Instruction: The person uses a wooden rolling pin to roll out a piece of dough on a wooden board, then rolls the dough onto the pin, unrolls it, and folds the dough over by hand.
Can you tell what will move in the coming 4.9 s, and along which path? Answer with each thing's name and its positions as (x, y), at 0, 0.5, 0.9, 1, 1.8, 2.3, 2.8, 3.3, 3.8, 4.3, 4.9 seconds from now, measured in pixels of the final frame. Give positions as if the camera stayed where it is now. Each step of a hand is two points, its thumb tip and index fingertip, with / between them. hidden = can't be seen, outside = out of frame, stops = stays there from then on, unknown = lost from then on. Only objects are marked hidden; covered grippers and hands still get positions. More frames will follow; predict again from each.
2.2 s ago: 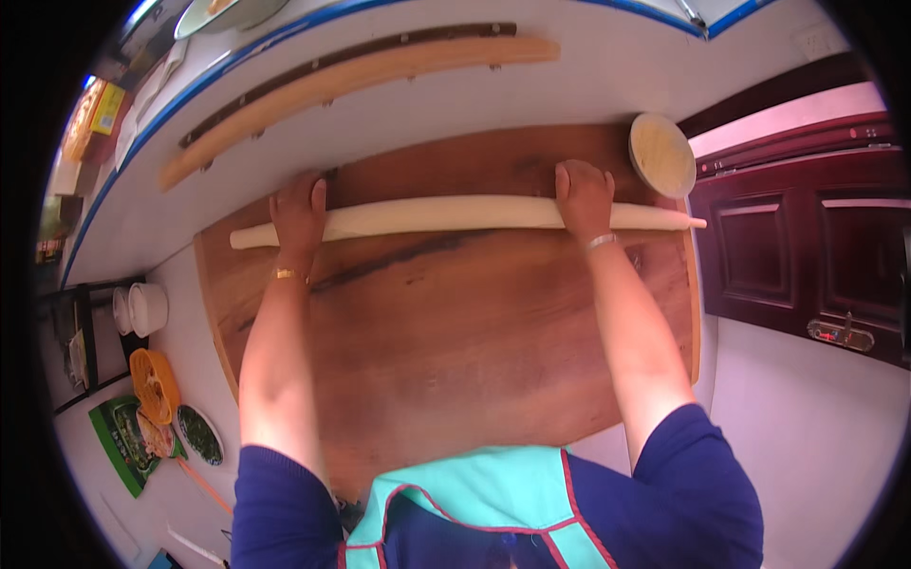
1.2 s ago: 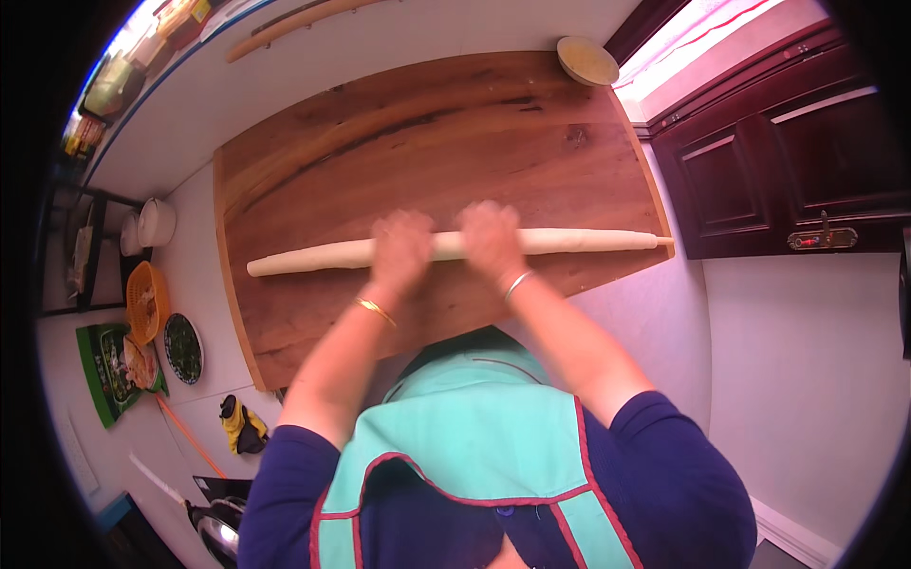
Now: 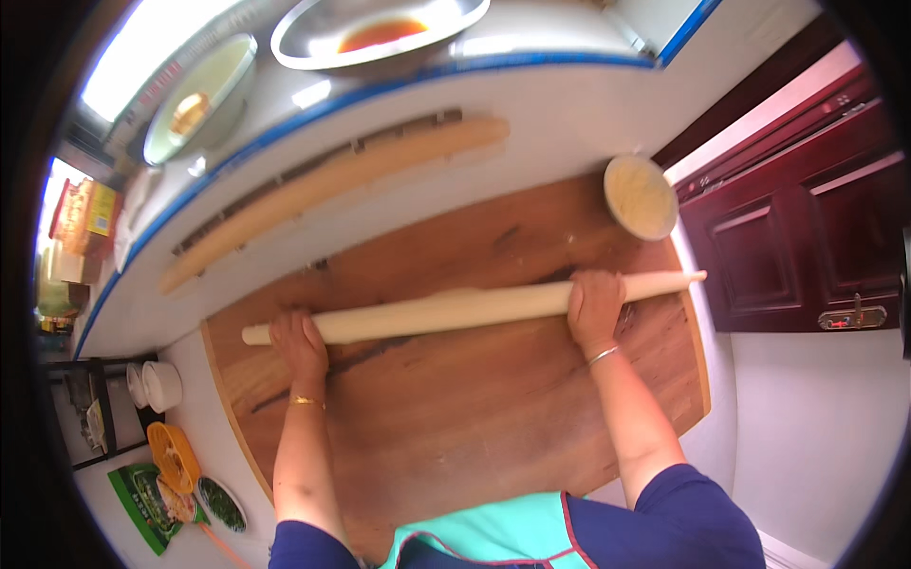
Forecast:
long wooden rolling pin: (463, 309) (488, 440) (489, 460) (487, 450) (472, 321) (475, 323) (498, 328) (473, 433) (478, 418) (480, 356) (431, 482)
large dough sheet: (455, 309) (477, 437) (481, 448) (476, 439) (462, 319) (467, 301) (491, 291) (463, 354) (470, 350) (466, 308) (452, 386)
left hand: (305, 300)/(305, 294) (345, 442)/(344, 443) (444, 463)/(439, 445) (467, 447)/(456, 427) (303, 315)/(298, 303) (394, 326)/(387, 305) (460, 351)/(461, 316) (429, 435)/(430, 421) (411, 426)/(417, 401) (406, 361)/(418, 333) (446, 437)/(434, 407)
right hand: (576, 271)/(575, 268) (593, 404)/(593, 408) (517, 451)/(520, 437) (484, 448)/(487, 425) (601, 277)/(602, 273) (538, 320)/(541, 293) (540, 340)/(545, 310) (510, 459)/(510, 430) (539, 434)/(533, 408) (528, 368)/(520, 341) (482, 509)/(467, 494)

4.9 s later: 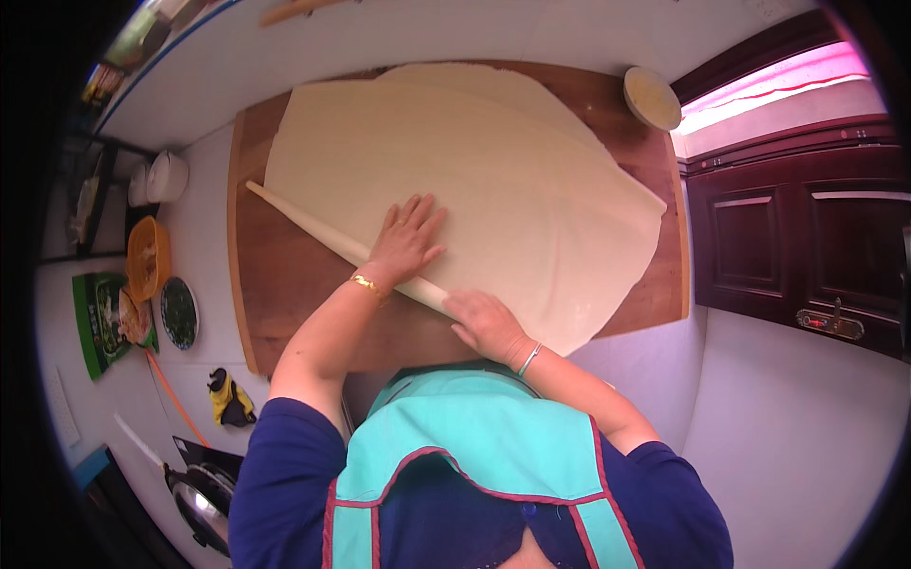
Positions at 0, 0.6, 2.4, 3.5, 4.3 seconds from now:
long wooden rolling pin: (413, 286) (382, 352) (515, 337) (513, 290) (484, 284)
large dough sheet: (463, 192) (445, 225) (478, 234) (481, 204) (449, 191)
left hand: (441, 244)/(440, 209) (350, 374)/(349, 368) (505, 356)/(514, 336) (478, 301)/(478, 274) (444, 275)/(430, 248)
right hand: (455, 336)/(445, 306) (458, 383)/(434, 367) (526, 359)/(523, 332) (494, 302)/(494, 268) (511, 270)/(514, 236)

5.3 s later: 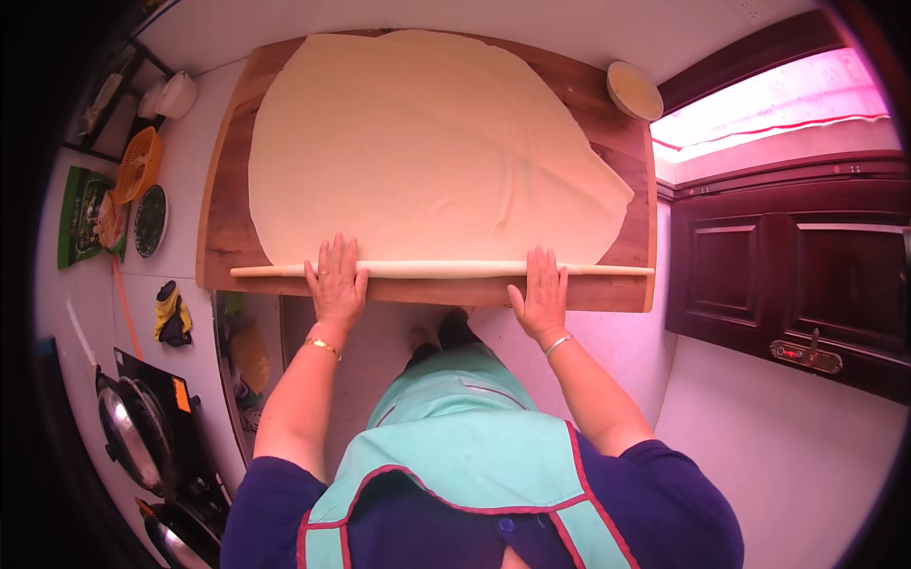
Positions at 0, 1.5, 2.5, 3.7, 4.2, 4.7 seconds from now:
long wooden rolling pin: (441, 269) (430, 243) (411, 259) (417, 253) (404, 262) (430, 262)
large dough sheet: (427, 156) (409, 146) (415, 159) (419, 154) (406, 161) (423, 167)
left hand: (362, 244)/(353, 213) (365, 258)/(368, 239) (320, 265)/(315, 239) (319, 232)/(307, 209) (331, 264)/(326, 235) (378, 270)/(375, 244)
right hand: (508, 263)/(529, 227) (527, 257)/(525, 237) (507, 276)/(505, 252) (511, 277)/(510, 255) (461, 274)/(457, 247) (493, 274)/(495, 247)

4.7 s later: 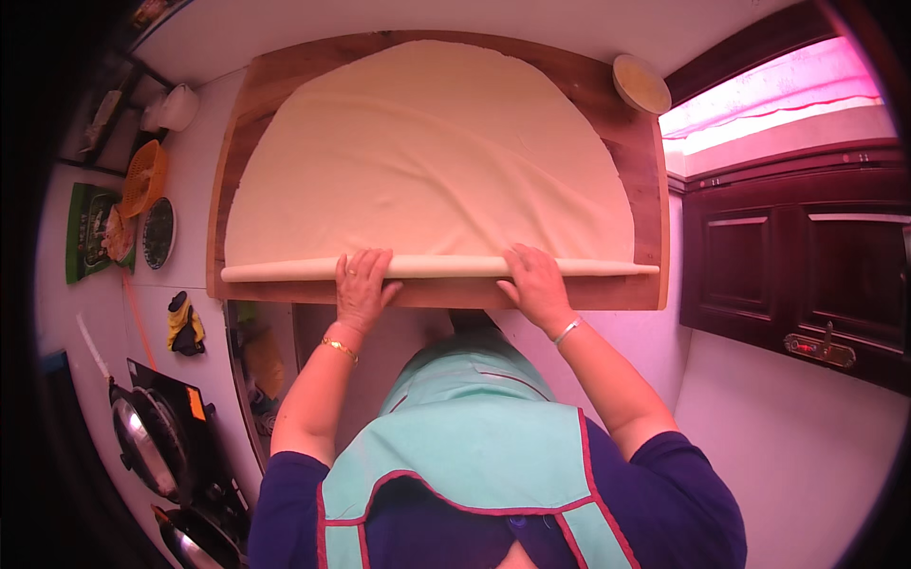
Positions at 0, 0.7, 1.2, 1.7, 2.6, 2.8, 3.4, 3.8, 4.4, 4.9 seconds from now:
long wooden rolling pin: (441, 266) (444, 273) (442, 271) (441, 224) (449, 150) (450, 135) (444, 132) (438, 203) (453, 126) (463, 88)
large dough sheet: (431, 171) (437, 176) (436, 173) (434, 158) (442, 117) (447, 108) (446, 121) (434, 201) (450, 125) (464, 86)
left hand: (390, 275)/(386, 250) (418, 282)/(413, 246) (419, 289)/(414, 264) (422, 238)/(414, 197) (400, 125)/(389, 106) (398, 125)/(390, 105) (419, 152)/(420, 121) (427, 209)/(432, 181) (375, 113)/(373, 112) (358, 61)/(355, 62)
right hand: (505, 276)/(507, 249) (502, 290)/(503, 263) (491, 125)/(506, 99) (491, 126)/(504, 101) (443, 98)/(447, 79) (466, 127)/(473, 104) (450, 151)/(461, 126) (437, 212)/(441, 189) (517, 138)/(521, 141) (563, 98)/(563, 102)

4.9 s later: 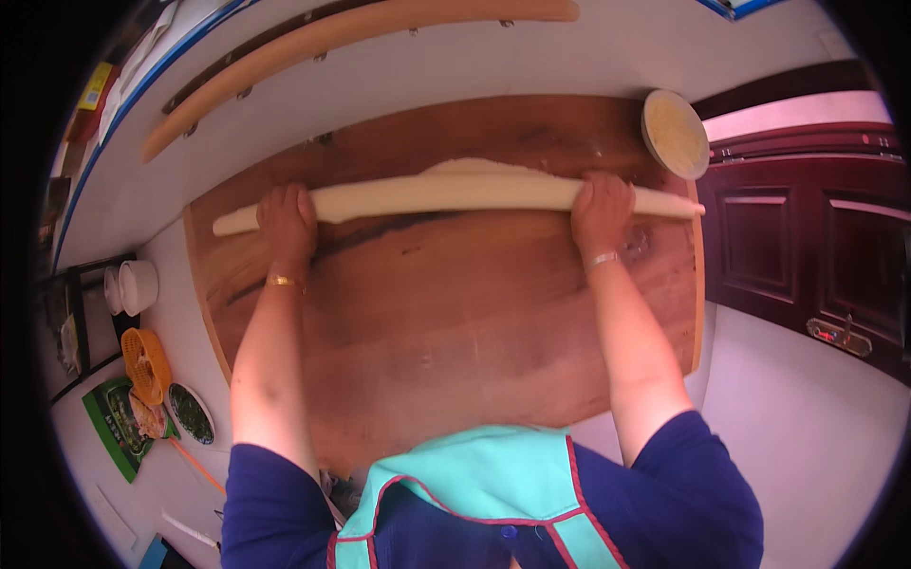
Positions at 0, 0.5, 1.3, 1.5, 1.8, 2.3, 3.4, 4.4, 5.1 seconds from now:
long wooden rolling pin: (455, 192) (467, 364) (472, 351) (468, 314) (464, 277) (462, 202) (470, 369) (469, 308) (459, 227)
large dough sheet: (455, 189) (467, 360) (473, 345) (464, 314) (459, 277) (457, 201) (466, 368) (466, 308) (456, 227)
left hand: (306, 185)/(303, 182) (331, 358)/(330, 357) (362, 327)/(352, 305) (361, 298)/(347, 275) (405, 260)/(399, 236) (312, 196)/(309, 186) (448, 343)/(444, 321) (308, 271)/(298, 251) (301, 204)/(300, 195)
right hand: (583, 172)/(582, 173) (582, 340)/(581, 340) (555, 318)/(566, 298) (559, 286)/(567, 269) (502, 257)/(505, 245) (587, 183)/(588, 184) (458, 344)/(467, 316) (593, 263)/(608, 242) (601, 189)/(596, 186)

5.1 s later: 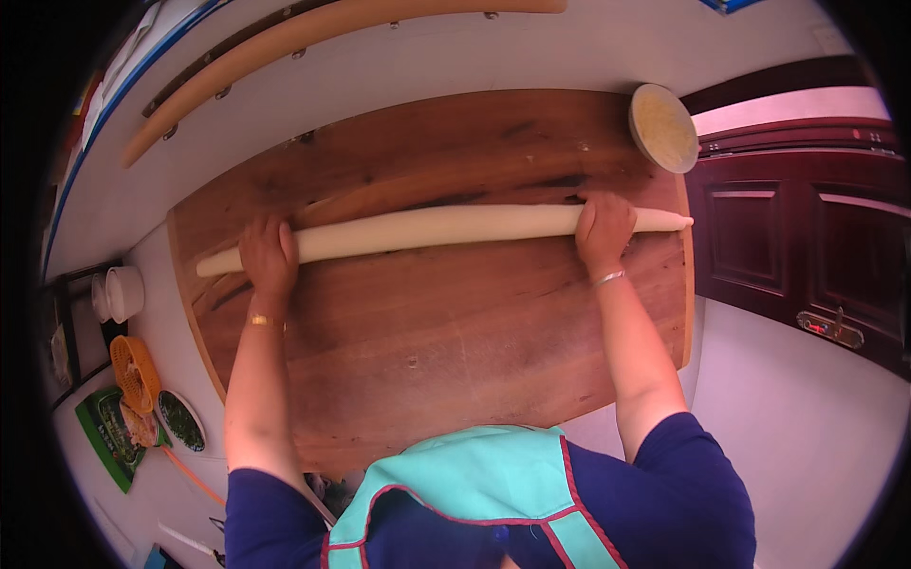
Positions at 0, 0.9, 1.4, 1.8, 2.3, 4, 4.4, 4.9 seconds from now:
long wooden rolling pin: (444, 225) (452, 280) (484, 215) (475, 321) (467, 382) (419, 435) (460, 458) (506, 368)
large dough sheet: (441, 225) (448, 244) (477, 177) (474, 213) (465, 249) (447, 267) (453, 278) (453, 278)
left hand: (284, 204)/(284, 195) (355, 310)/(348, 276) (390, 212)/(388, 181) (394, 322)/(396, 288) (366, 378)/(374, 354) (406, 429)/(398, 413) (402, 462)/(396, 453) (481, 426)/(477, 413)
right hand: (589, 184)/(584, 181) (528, 284)/(526, 251) (568, 239)/(584, 211) (546, 345)/(557, 313) (570, 394)/(567, 376) (521, 457)/(522, 446) (536, 458)/(536, 450) (625, 354)/(627, 341)

